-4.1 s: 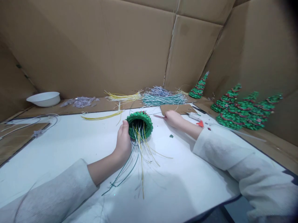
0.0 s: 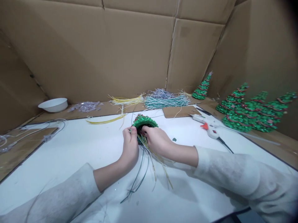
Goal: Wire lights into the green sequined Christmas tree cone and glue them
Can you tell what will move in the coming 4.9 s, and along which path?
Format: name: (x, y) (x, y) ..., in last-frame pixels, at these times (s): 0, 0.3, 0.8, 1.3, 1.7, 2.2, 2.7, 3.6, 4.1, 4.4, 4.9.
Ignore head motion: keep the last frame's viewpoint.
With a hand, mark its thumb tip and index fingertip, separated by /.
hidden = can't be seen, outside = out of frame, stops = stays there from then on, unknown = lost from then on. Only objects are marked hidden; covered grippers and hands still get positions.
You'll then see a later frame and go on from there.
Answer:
green sequined Christmas tree cone with wires: (144, 125) (143, 124) (143, 124) (143, 123) (143, 124) (145, 125) (144, 126) (146, 127) (150, 119) (156, 124) (159, 128)
slim reddish metal tweezers: hidden hidden hidden hidden hidden hidden (150, 136) hidden hidden (182, 128) (182, 128)
left hand: (132, 126)/(135, 131) (132, 126)/(135, 131) (132, 125)/(135, 131) (130, 125)/(134, 128) (131, 125)/(136, 125) (132, 125)/(138, 127) (132, 124)/(137, 125) (135, 124)/(138, 126) (150, 138)/(143, 123) (159, 149)/(149, 130) (150, 139)/(147, 130)
right hand: (148, 136)/(142, 136) (146, 137)/(142, 136) (147, 135)/(143, 136) (145, 134)/(143, 138) (146, 134)/(143, 139) (150, 140)/(144, 140) (169, 144)/(159, 141) (162, 113)/(161, 120) (159, 103)/(150, 111) (160, 114)/(155, 111) (163, 122)/(162, 115)

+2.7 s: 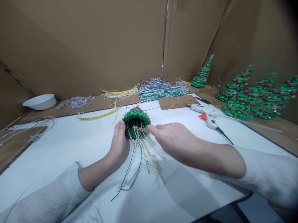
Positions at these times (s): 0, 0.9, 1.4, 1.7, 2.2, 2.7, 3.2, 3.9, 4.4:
green sequined Christmas tree cone with wires: (136, 120) (138, 121) (141, 112) (147, 117) (151, 122) stops
slim reddish metal tweezers: (142, 130) hidden hidden (178, 121) stops
left hand: (121, 119)/(129, 119) (125, 118)/(130, 120) (141, 133)/(133, 118) (151, 144)/(138, 125) (142, 134)/(138, 124) (142, 135)/(141, 124) (142, 135)/(141, 127) stops
right hand: (163, 138)/(152, 135) (156, 105)/(156, 112) (150, 93)/(142, 103) (149, 106)/(147, 102) (154, 115)/(154, 107) (151, 121)/(152, 109) (149, 124)/(152, 110) stops

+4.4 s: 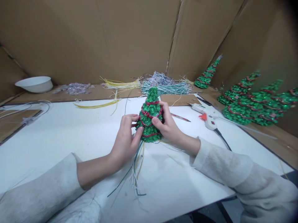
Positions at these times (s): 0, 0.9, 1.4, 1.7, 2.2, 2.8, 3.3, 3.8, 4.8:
green sequined Christmas tree cone with wires: (151, 117) (150, 117) (150, 118) (150, 118) (157, 114) (143, 88) (105, 75) (89, 87) (88, 104)
left hand: (141, 128)/(141, 120) (141, 128)/(140, 120) (141, 129)/(139, 120) (140, 129)/(141, 118) (152, 142)/(142, 113) (132, 112)/(132, 117) (88, 91)/(96, 93) (60, 101)/(70, 105) (54, 105)/(74, 104)
right hand: (151, 118)/(154, 104) (151, 118)/(153, 104) (151, 119)/(153, 104) (152, 116)/(153, 103) (167, 100)/(161, 101) (151, 72)/(154, 75) (110, 56)/(114, 62) (96, 68)/(99, 79) (100, 77)/(105, 90)

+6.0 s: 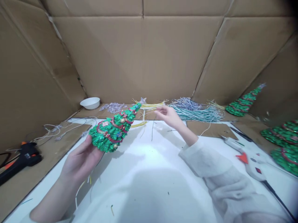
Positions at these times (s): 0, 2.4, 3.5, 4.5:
green sequined Christmas tree cone with wires: (114, 129) (137, 146) (147, 147) (148, 146)
yellow and white light wire: hidden (191, 75) (154, 147) (160, 143)
left hand: (94, 136)/(100, 124) (125, 152)/(131, 143) (141, 146)/(147, 140) (142, 145)/(147, 141)
right hand: (155, 109)/(156, 111) (203, 104)/(196, 111) (162, 145)/(158, 149) (160, 145)/(160, 148)

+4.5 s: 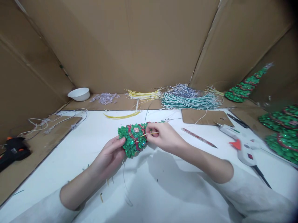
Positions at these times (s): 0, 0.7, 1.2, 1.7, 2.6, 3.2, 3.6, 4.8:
green sequined Christmas tree cone with wires: (135, 138) (137, 137) (138, 137) (138, 135) (143, 137) (142, 137) stops
yellow and white light wire: (148, 134) (148, 134) (149, 133) (156, 132) (153, 133) (159, 133) (155, 134) (152, 133)
left hand: (127, 136)/(134, 132) (132, 136)/(138, 133) (138, 134)/(138, 125) (135, 134)/(137, 128) (141, 141)/(143, 141) (138, 141)/(138, 146) (139, 139)/(134, 146) (137, 136)/(134, 146)
right hand: (149, 136)/(148, 139) (148, 135)/(147, 134) (154, 134)/(150, 130) (162, 135)/(163, 134) (160, 133)/(158, 133) (168, 136)/(165, 134) (160, 135)/(159, 136) (153, 133)/(154, 135)

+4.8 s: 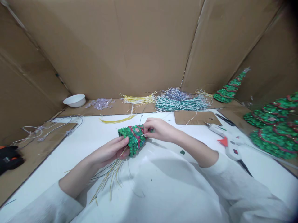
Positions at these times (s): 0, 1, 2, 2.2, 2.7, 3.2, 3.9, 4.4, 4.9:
left hand: (130, 137)/(128, 147) (127, 133)/(128, 148) (126, 131)/(129, 145) (126, 131)/(130, 145) (128, 131)/(129, 148) (132, 143)/(130, 141) (132, 144)/(129, 146) (132, 145)/(128, 148) (130, 146)/(127, 148)
right hand: (146, 135)/(147, 136) (145, 132)/(144, 133) (133, 142)/(141, 132) (129, 151)/(138, 131) (130, 148)/(138, 129) (132, 146)/(139, 130) (131, 150)/(138, 132) (130, 152)/(137, 134) (129, 152)/(137, 135)

